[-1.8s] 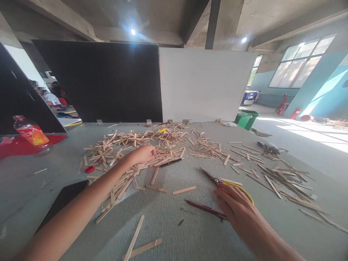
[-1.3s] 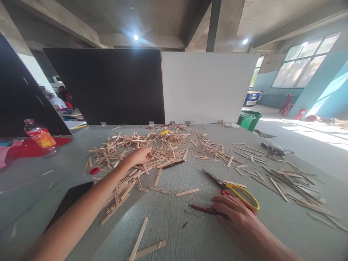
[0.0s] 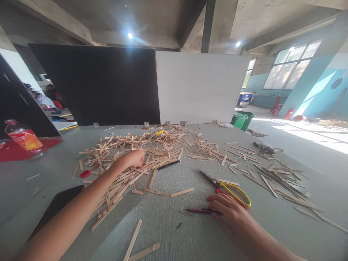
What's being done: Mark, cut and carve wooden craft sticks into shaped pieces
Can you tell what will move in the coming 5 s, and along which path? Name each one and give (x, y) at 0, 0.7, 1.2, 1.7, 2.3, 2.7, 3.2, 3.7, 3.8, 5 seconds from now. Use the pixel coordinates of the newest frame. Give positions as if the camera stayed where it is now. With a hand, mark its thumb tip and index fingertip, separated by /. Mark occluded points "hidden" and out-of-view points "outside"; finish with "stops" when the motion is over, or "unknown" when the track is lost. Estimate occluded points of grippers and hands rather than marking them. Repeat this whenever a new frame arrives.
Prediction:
dark red craft knife: (203, 211) (204, 210) (204, 211) (204, 211) (204, 211) (204, 211) (203, 211) (203, 211) (203, 211) (213, 195)
wooden craft stick: hidden hidden (151, 153) (160, 156) (163, 155) (163, 156) (167, 160) (187, 165) (188, 167) (180, 203)
wooden craft stick: hidden hidden hidden hidden (159, 179) (155, 184) (154, 188) stops
right hand: (215, 210)/(208, 212) (214, 210)/(208, 212) (215, 210)/(208, 214) (215, 211)/(208, 213) (215, 210)/(208, 212) (215, 210)/(208, 213) (215, 210)/(209, 213) (215, 210)/(209, 213) (215, 210)/(209, 212) (222, 200)/(217, 201)

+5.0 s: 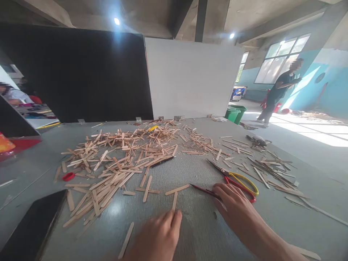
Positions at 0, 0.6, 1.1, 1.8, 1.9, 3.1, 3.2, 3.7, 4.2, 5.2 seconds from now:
dark red craft knife: (208, 192) (204, 193) (203, 193) (207, 196) (211, 197) (212, 198) (212, 198) (211, 198) (209, 192) (205, 178)
wooden craft stick: (175, 203) (176, 198) (185, 223) (180, 217) (180, 218) (179, 206) (179, 206) (181, 206) (181, 203) (178, 202)
left hand: (166, 228)/(181, 215) (170, 216)/(181, 213) (177, 220)/(180, 226) (178, 219)/(177, 224) (177, 219)/(177, 224) (178, 215)/(176, 195) (177, 214)/(173, 195) (179, 219)/(181, 208) (180, 219)/(182, 206) (179, 220)/(178, 203)
right hand: (217, 197)/(213, 197) (224, 202)/(208, 192) (231, 209)/(208, 191) (217, 195)/(215, 194) (220, 195)/(212, 190) (218, 199)/(210, 190) (217, 200)/(209, 190) (217, 198)/(209, 190) (217, 198)/(212, 185) (213, 179)/(210, 184)

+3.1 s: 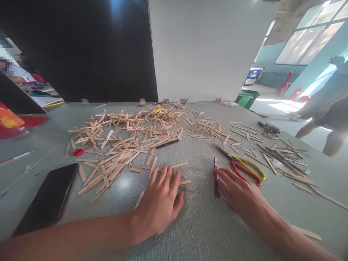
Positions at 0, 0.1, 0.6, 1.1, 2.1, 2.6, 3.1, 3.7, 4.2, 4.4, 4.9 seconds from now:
dark red craft knife: (216, 178) (216, 178) (215, 178) (213, 173) (210, 160) (210, 158) stops
black pen: (168, 144) (168, 144) (168, 144) (168, 144) (168, 144) (166, 142) (199, 164) (195, 173) (193, 175) (191, 178) (203, 175)
left hand: (181, 191)/(180, 174) (181, 190)/(177, 173) (183, 194)/(185, 185) (184, 195)/(185, 184) (183, 195)/(182, 180) (182, 194)/(182, 181) (180, 197)/(183, 188) (181, 198)/(189, 191) (183, 202)/(191, 194) (183, 204)/(188, 197) (184, 213)/(191, 200)
right hand: (222, 180)/(214, 171) (222, 180)/(213, 171) (221, 178)/(214, 171) (221, 178)/(216, 167) (218, 161)/(214, 166) (179, 143)/(177, 145) (184, 159)/(185, 161) (183, 168)/(183, 167) (182, 168)/(180, 168) (181, 168)/(179, 169) (188, 164)/(185, 165)

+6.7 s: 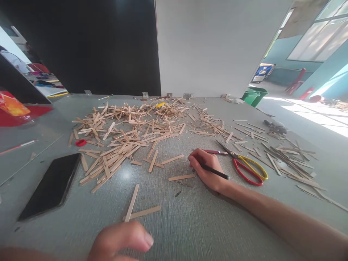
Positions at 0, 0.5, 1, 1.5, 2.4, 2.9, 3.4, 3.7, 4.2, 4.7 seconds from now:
black pen: (213, 170) (212, 170) (212, 170) (205, 165) (203, 169) stops
right hand: (190, 158)/(191, 163) (190, 158)/(190, 164) (190, 157)/(191, 161) (180, 170)/(189, 178) (178, 172)/(190, 179) (179, 172)/(189, 180) (179, 172)/(189, 180) (178, 176)/(190, 182) (177, 174)/(188, 178) (181, 172)/(190, 179)

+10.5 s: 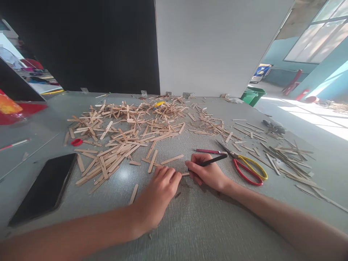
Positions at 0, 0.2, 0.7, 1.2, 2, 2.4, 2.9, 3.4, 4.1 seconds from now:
black pen: (211, 161) (211, 161) (206, 169) (204, 168) stops
wooden craft stick: (184, 174) (183, 173) (177, 178) stops
left hand: (168, 190)/(180, 183) (168, 180)/(177, 181) (177, 199)/(183, 187) (169, 207)/(183, 188) (169, 208)/(183, 190) (169, 208)/(183, 190) (171, 208)/(184, 189) (174, 205)/(184, 186) (172, 205)/(183, 187)
right hand: (182, 163)/(194, 172) (182, 164)/(194, 173) (179, 174)/(191, 180) (177, 174)/(189, 179) (180, 172)/(190, 179) stops

